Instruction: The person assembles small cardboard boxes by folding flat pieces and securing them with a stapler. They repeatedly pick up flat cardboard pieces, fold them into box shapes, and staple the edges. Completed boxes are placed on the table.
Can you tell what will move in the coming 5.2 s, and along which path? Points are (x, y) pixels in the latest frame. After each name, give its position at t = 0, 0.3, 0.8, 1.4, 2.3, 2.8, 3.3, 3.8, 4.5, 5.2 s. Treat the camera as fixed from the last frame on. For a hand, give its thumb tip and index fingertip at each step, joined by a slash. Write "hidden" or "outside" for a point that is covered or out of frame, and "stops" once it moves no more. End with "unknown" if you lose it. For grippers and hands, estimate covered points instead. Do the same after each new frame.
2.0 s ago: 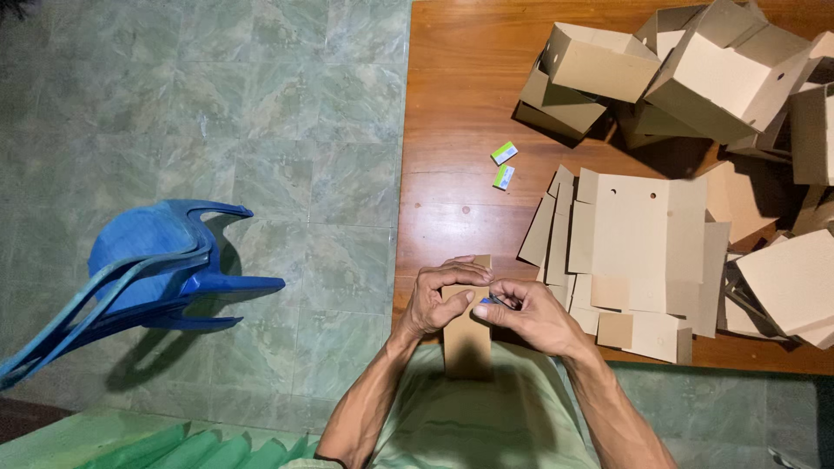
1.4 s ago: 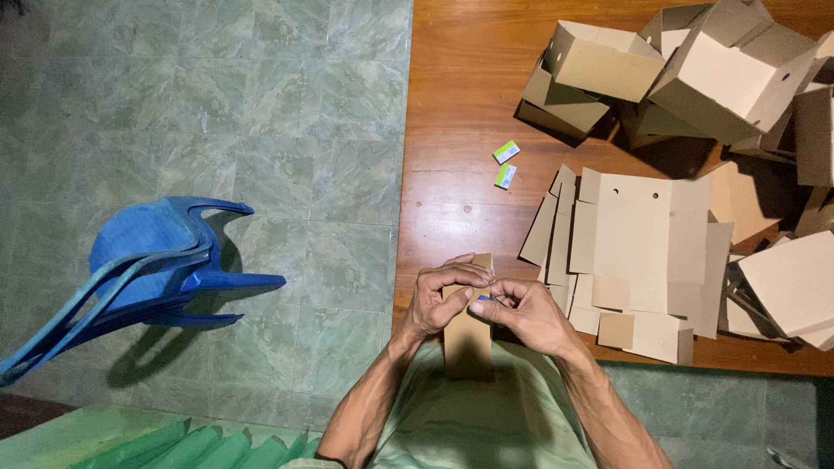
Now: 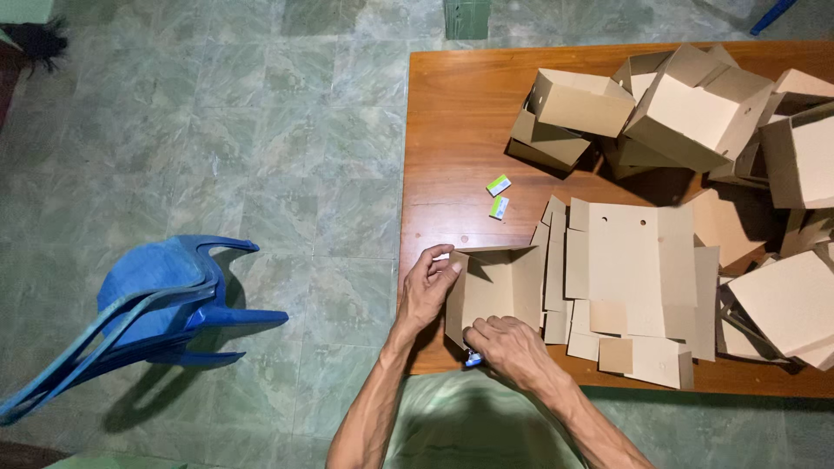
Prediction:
blue stapler: (473, 358) (474, 361) (529, 306) (533, 290) (502, 308) (501, 312) (503, 314) (560, 294) (574, 329) (648, 345)
shallow cardboard box: (495, 293) (495, 292) (493, 268) (504, 272) (497, 264) (502, 264) (509, 263) (496, 296) (511, 310) (590, 291)
left hand: (459, 266)/(453, 246) (468, 276)/(451, 245) (473, 295)/(456, 261) (486, 311)/(475, 281) (479, 304)/(465, 282) (485, 308)/(471, 284) (488, 310)/(476, 288) (450, 276)/(446, 262) (467, 265)/(473, 263) (536, 286)/(540, 275)
right hand: (483, 346)/(477, 338) (483, 346)/(479, 339) (520, 278)/(503, 294) (501, 286)/(507, 283) (506, 278)/(486, 313) (493, 284)/(483, 300) (492, 287)/(484, 297) (543, 291)/(539, 287) (554, 319)/(556, 320) (642, 319)/(633, 319)

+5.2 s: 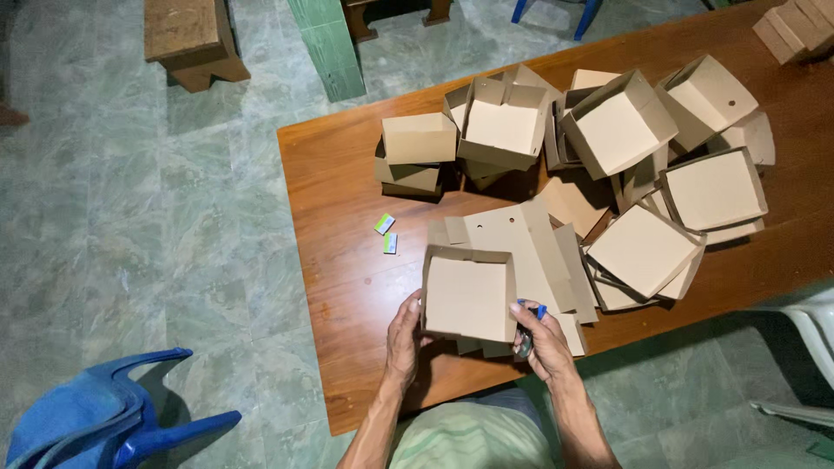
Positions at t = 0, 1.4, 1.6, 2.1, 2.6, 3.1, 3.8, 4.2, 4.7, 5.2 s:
blue stapler: (529, 328) (547, 303) (577, 310) (669, 283) (666, 182) (652, 203) (612, 257) (600, 235) (603, 228) (610, 249)
shallow cardboard box: (468, 294) (503, 239) (540, 242) (634, 203) (638, 127) (605, 153) (565, 194) (561, 178) (559, 172) (564, 179)
left hand: (412, 304)/(424, 292) (470, 273)/(452, 261) (514, 286)/(500, 272) (582, 282)/(570, 270) (617, 241)/(596, 228) (570, 249)/(556, 243) (529, 265)/(510, 258) (556, 211)/(543, 203) (570, 199)/(567, 206) (526, 247)/(526, 245)
right hand: (516, 306)/(515, 308) (538, 279)/(541, 278) (570, 287)/(577, 290) (671, 256)/(676, 272) (654, 162)/(654, 171) (636, 189)/(632, 190) (601, 235)/(596, 231) (585, 225)/(587, 213) (587, 225)/(592, 213) (591, 242)/(591, 236)

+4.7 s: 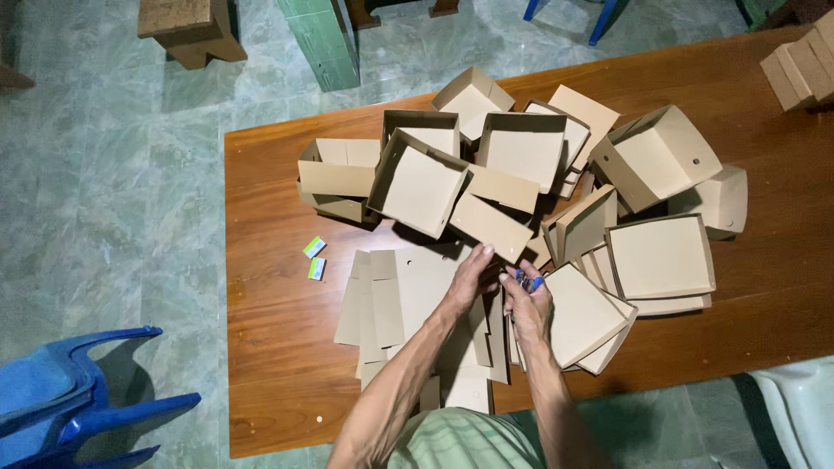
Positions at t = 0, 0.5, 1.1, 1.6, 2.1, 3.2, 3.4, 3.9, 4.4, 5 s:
blue stapler: (525, 281) (529, 305) (421, 325) (374, 316) (390, 317) (302, 310) (306, 313) (314, 328) (296, 320) (284, 335)
foldable cardboard box blank: (425, 297) (425, 297) (425, 297) (413, 312) (411, 315) (298, 353) (304, 356) (302, 368) (268, 355) (265, 344)
left hand: (488, 250)/(497, 250) (445, 291)/(451, 286) (362, 332)/(367, 329) (337, 342)/(345, 342) (328, 339)/(338, 333) (275, 353)/(289, 339) (278, 354)/(293, 341) (273, 342)/(288, 331) (237, 352)/(251, 328) (220, 346)/(231, 322)
right hand: (505, 278)/(520, 261) (508, 296)/(515, 287) (402, 329)/(416, 322) (352, 325)/(386, 299) (382, 324)/(389, 316) (291, 320)/(300, 281) (301, 324)/(301, 295) (308, 332)/(311, 315) (275, 311)/(288, 318) (264, 341)/(271, 341)

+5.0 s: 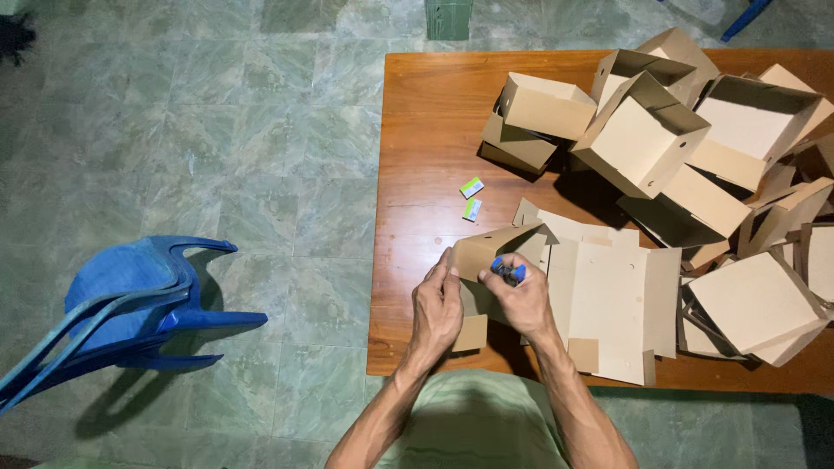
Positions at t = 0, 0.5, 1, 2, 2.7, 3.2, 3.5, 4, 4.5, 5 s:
blue stapler: (508, 271) (499, 275) (507, 278) (511, 299) (497, 303) (490, 302) stops
foldable cardboard box blank: (495, 276) (499, 278) (481, 300) (466, 333) (467, 332) (465, 333) (467, 334) (468, 335) (466, 334) (468, 307)
left hand: (453, 269)/(449, 248) (458, 270)/(452, 250) (464, 272)/(450, 249) (465, 303)/(488, 270) (462, 300)/(489, 271) (463, 298)/(490, 272) (465, 294)/(488, 272) (464, 294)/(477, 276) (460, 284)/(473, 274) (444, 271)/(461, 240)
right hand: (483, 274)/(489, 276) (479, 278)/(487, 273) (480, 281)/(481, 274) (486, 310)/(486, 308) (496, 303)/(477, 293) (481, 305)/(480, 309) (481, 303)/(481, 305) (479, 300)/(483, 307) (473, 293)/(472, 298) (464, 311)/(471, 290)

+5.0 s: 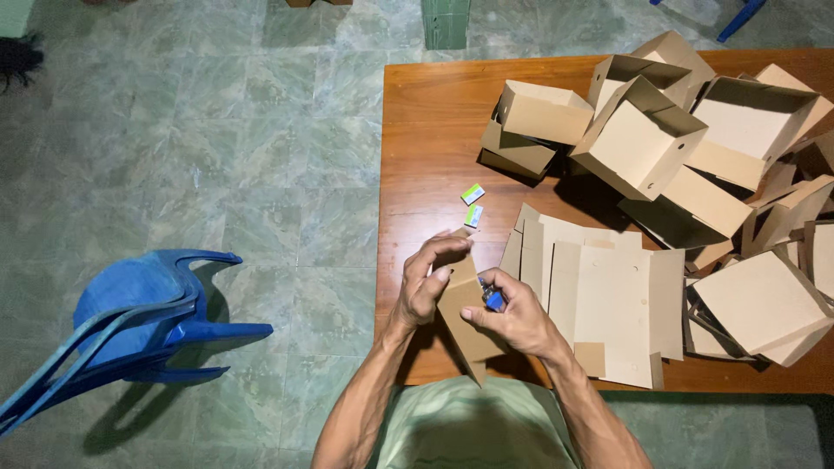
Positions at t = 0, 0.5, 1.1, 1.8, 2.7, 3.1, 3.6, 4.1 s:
blue stapler: (493, 298) (462, 348) (504, 265) (506, 263) (536, 294) (520, 292) (519, 292) (492, 319)
foldable cardboard box blank: (469, 310) (488, 281) (479, 307) (498, 267) (498, 263) (504, 259) (505, 261) (493, 273)
left hand: (445, 275)/(460, 244) (438, 265)/(429, 227) (431, 269)/(438, 262) (463, 306)/(460, 284) (479, 306)/(460, 283) (479, 312)/(460, 283) (470, 311)/(462, 291) (465, 310)/(458, 294)
right hand: (465, 314)/(472, 293) (471, 340)/(464, 328) (478, 267)/(490, 260) (483, 265)/(488, 268) (517, 279)/(516, 275) (497, 282)/(496, 288) (497, 285)/(498, 288) (497, 283)/(476, 313)

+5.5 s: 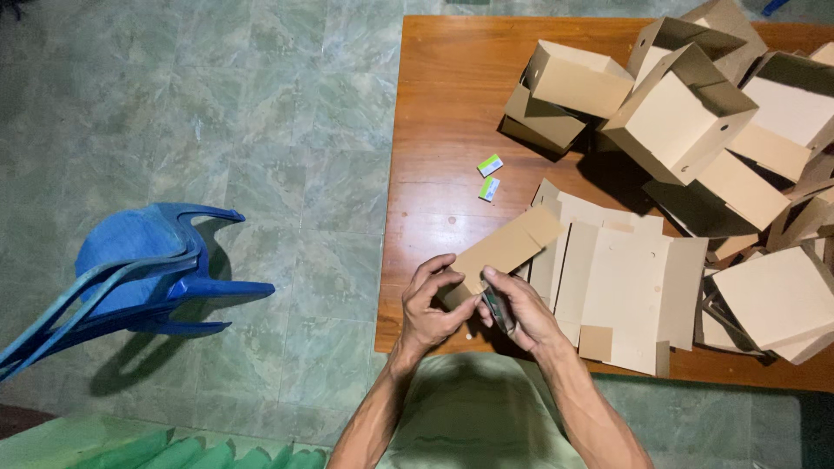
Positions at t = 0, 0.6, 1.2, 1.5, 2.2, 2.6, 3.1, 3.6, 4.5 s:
blue stapler: (498, 307) (510, 264) (544, 231) (512, 254) (500, 277) (515, 298) (505, 307) (493, 309) (486, 312)
foldable cardboard box blank: (502, 257) (487, 253) (498, 283) (494, 282) (499, 285) (472, 313) (466, 337) (467, 341) (470, 345)
left hand: (475, 299)/(458, 275) (479, 310)/(447, 244) (454, 290)/(459, 241) (463, 287)/(450, 231) (484, 294)/(444, 239) (462, 302)/(460, 246) (456, 311)/(484, 285) stops
right hand: (491, 270)/(483, 286) (483, 267)/(488, 258) (520, 232)/(524, 228) (488, 255)/(494, 252) (478, 280)/(479, 272) (490, 309)/(492, 307) (482, 317)/(485, 319) (491, 314)/(475, 310) (473, 316)/(478, 322)

